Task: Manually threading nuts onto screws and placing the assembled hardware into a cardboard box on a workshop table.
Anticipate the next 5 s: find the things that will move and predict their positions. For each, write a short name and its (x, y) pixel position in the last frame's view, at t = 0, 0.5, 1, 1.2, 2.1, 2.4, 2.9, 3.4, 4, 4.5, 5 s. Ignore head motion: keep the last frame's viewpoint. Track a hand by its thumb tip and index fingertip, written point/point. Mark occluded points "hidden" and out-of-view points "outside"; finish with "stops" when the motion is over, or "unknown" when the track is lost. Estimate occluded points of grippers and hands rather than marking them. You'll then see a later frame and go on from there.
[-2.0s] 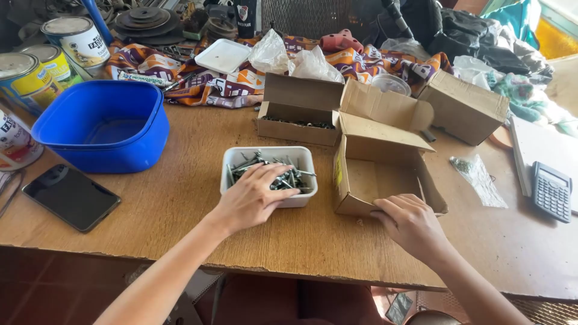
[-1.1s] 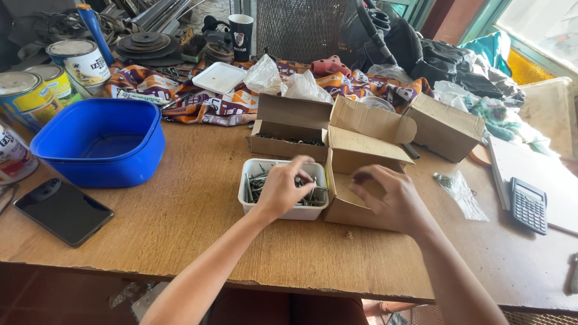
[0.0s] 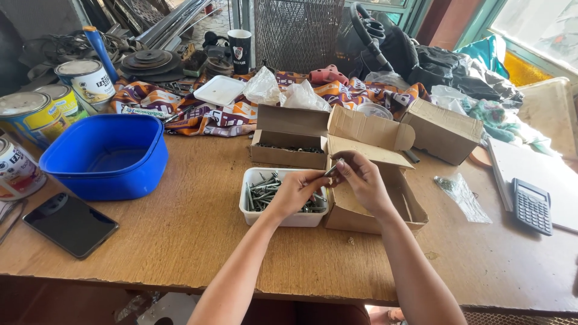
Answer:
silver hex-head screw: (331, 170) (337, 169) (335, 167) (334, 167) (313, 156) (331, 165) (334, 166) (352, 169) (338, 203) stops
silver hex-head screw: hidden hidden hidden hidden hidden hidden hidden hidden hidden (312, 194) (315, 169)
left hand: (327, 181)/(332, 173) (332, 184)/(339, 181) (335, 183)/(338, 175) (333, 181)/(336, 174) (312, 160)/(309, 155) (328, 176)/(326, 171) (330, 180)/(333, 174) (319, 195)/(315, 189) (313, 201)/(317, 190) (317, 199)/(315, 195) (318, 169)/(312, 159)
right hand: (337, 163)/(331, 156) (346, 167)/(339, 159) (344, 163)/(335, 157) (337, 168)/(331, 161) (330, 177)/(329, 167) (333, 165)/(331, 156) (341, 162)/(333, 156) (346, 172)/(350, 168) (329, 177)/(331, 173) (333, 171)/(330, 165) (319, 183)/(318, 170)

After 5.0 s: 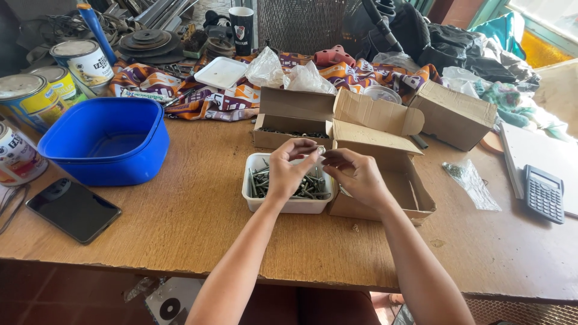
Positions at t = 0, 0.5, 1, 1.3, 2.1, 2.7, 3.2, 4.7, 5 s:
silver hex-head screw: (320, 154) (335, 151) (337, 154) (336, 155) (355, 189) stops
silver hex-head screw: hidden hidden hidden hidden hidden hidden hidden (339, 154) (353, 162)
left hand: (322, 154)/(316, 145) (334, 161)/(338, 162) (334, 167)/(339, 171) (338, 170)/(339, 170) (308, 168)/(308, 164) (301, 172)/(304, 170) (297, 177)/(303, 175) (339, 175)/(340, 169) (298, 152)/(301, 144)
right hand: (323, 169)/(323, 155) (335, 153)/(333, 152) (341, 149)/(333, 146) (343, 148)/(334, 146) (354, 172)/(359, 172) (343, 161)/(348, 159) (340, 158)/(344, 157) (346, 152)/(340, 145) (351, 145)/(356, 144)

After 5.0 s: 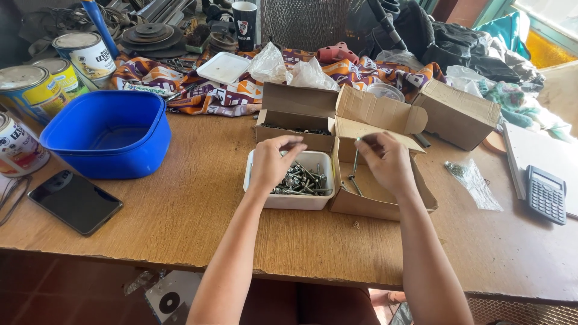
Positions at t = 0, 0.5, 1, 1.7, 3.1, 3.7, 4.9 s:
silver hex-head screw: (356, 158) (350, 181) hidden hidden hidden hidden hidden
silver hex-head screw: hidden (286, 164) (326, 153) (339, 151) hidden hidden hidden
silver hex-head screw: hidden hidden hidden hidden (286, 154) (340, 149) (350, 169)
left hand: (301, 147)/(304, 139) (293, 170)/(292, 162) (335, 156)/(322, 130) (337, 167)/(340, 157) (290, 159)/(287, 154) (332, 164)/(338, 164) (281, 157)/(280, 153)
right hand: (355, 141)/(359, 141) (355, 148)/(358, 146) (320, 166)/(323, 154) (340, 144)/(334, 137) (344, 156)/(345, 149) (344, 144)/(341, 137) (351, 161)/(356, 157)

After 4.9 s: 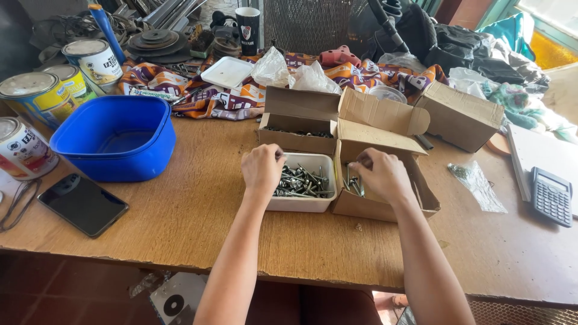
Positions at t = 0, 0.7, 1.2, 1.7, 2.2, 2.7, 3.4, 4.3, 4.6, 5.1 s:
silver hex-head screw: hidden (308, 152) (341, 159) (340, 158) (339, 156) (350, 151) hidden hidden hidden hidden
silver hex-head screw: hidden hidden hidden hidden hidden hidden (302, 161) (337, 154) stops
left hand: (284, 160)/(283, 157) (310, 151)/(313, 148) (339, 172)/(342, 165) (338, 171)/(341, 163) (338, 172)/(338, 166) (309, 153)/(310, 145) (311, 164)/(312, 158) (334, 164)/(339, 160) (342, 170)/(346, 163) (339, 167)/(341, 163)
right hand: (353, 163)/(358, 160) (339, 159)/(340, 152) (339, 155)/(338, 141) (337, 156)/(336, 148) (332, 157)/(337, 142) (346, 155)/(351, 148) (346, 157)/(346, 151) (337, 156)/(335, 148) stops

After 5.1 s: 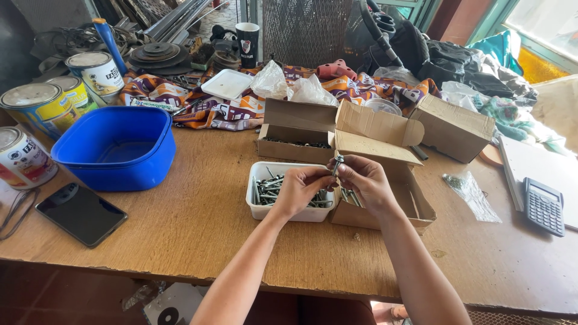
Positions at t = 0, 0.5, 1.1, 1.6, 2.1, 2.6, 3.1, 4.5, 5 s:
silver hex-head screw: (337, 166) (347, 171) hidden hidden hidden hidden hidden hidden hidden
silver hex-head screw: hidden hidden hidden (291, 172) (331, 164) (339, 171) (336, 168) hidden hidden
left hand: (337, 179)/(339, 174) (293, 164)/(292, 159) (280, 184)/(273, 177) (286, 171)/(292, 157) (331, 177)/(331, 170) (336, 185)/(338, 182) (335, 182)/(336, 177) (305, 193)/(306, 189) (325, 177)/(315, 163)
right hand: (337, 166)/(333, 161) (345, 177)/(350, 168) (344, 176)/(349, 172) (345, 168)/(347, 166) (337, 164)/(333, 157) (334, 166)/(333, 160) (331, 169)/(329, 162) (341, 173)/(342, 169) (321, 183)/(321, 172)

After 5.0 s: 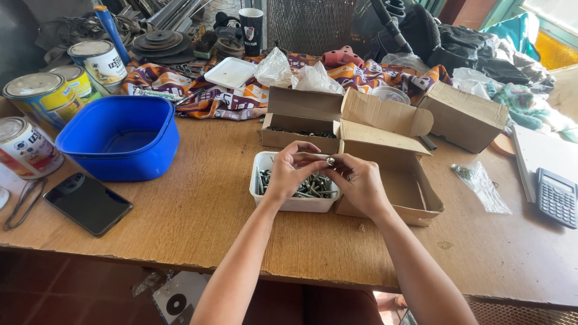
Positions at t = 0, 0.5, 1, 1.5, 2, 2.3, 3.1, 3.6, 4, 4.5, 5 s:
silver hex-head screw: (325, 160) (336, 154) (337, 156) hidden hidden hidden hidden hidden hidden hidden hidden
silver hex-head screw: hidden hidden hidden hidden (304, 162) (340, 151) (344, 151) (344, 153) (356, 157) hidden hidden
left hand: (330, 166)/(320, 151) (333, 164)/(338, 167) (337, 170)/(337, 171) (296, 170)/(299, 170) (306, 169)/(305, 166) (343, 157)/(341, 146) (339, 168)/(341, 162) (340, 171)/(342, 164) (308, 160)/(306, 161) (301, 173)/(297, 174) (311, 157)/(309, 153)
right hand: (325, 171)/(326, 160) (340, 157)/(337, 149) (340, 155)/(340, 150) (353, 162)/(361, 156) (343, 162)/(345, 155) (337, 161)/(338, 152) (345, 148)/(345, 142) (344, 149)/(345, 143) (354, 162)/(361, 157) (351, 162)/(356, 159) (345, 159)/(346, 154)

